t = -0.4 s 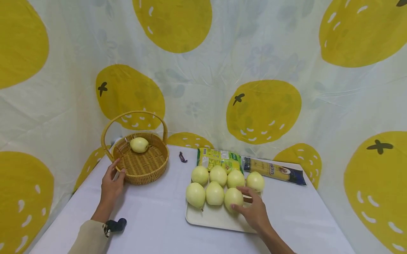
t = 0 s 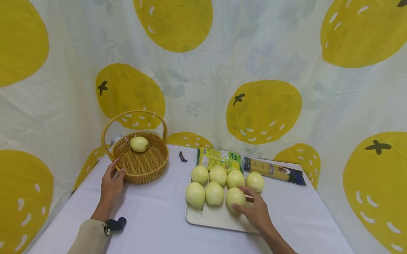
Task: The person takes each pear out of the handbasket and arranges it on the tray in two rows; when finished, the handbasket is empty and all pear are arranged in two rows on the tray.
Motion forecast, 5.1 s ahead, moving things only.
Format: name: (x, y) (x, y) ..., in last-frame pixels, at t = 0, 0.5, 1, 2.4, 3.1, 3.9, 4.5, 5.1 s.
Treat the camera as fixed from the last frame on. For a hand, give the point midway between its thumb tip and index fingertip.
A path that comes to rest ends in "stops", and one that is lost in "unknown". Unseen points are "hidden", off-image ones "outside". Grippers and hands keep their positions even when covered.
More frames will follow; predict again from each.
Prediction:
right hand: (239, 197) (243, 197) (241, 197) (241, 197) (244, 197) (243, 198) (236, 182) (196, 167)

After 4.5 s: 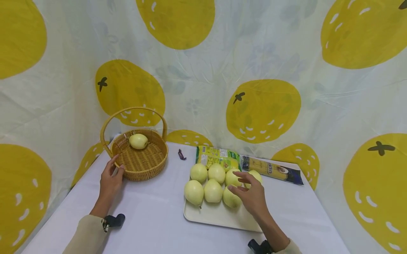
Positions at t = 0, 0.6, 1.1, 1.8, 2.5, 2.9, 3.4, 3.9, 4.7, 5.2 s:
right hand: (235, 180) (195, 165) (164, 153) (143, 145) (141, 141) (139, 143) (143, 143) (139, 141) (139, 142) (141, 145)

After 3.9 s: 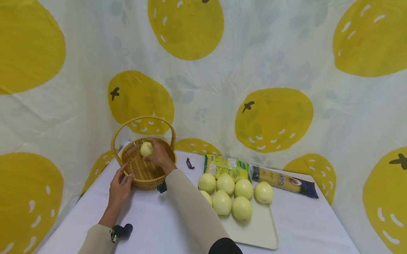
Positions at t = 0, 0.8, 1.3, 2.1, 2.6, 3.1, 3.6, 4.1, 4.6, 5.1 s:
pale yellow pear: (147, 150) (147, 149) (148, 151) (148, 162) (147, 165) (145, 162) (147, 157) (160, 156) (182, 161) (207, 166)
right hand: (148, 149) (148, 149) (150, 152) (148, 160) (148, 163) (146, 159) (148, 154) (161, 154) (185, 159) (212, 165)

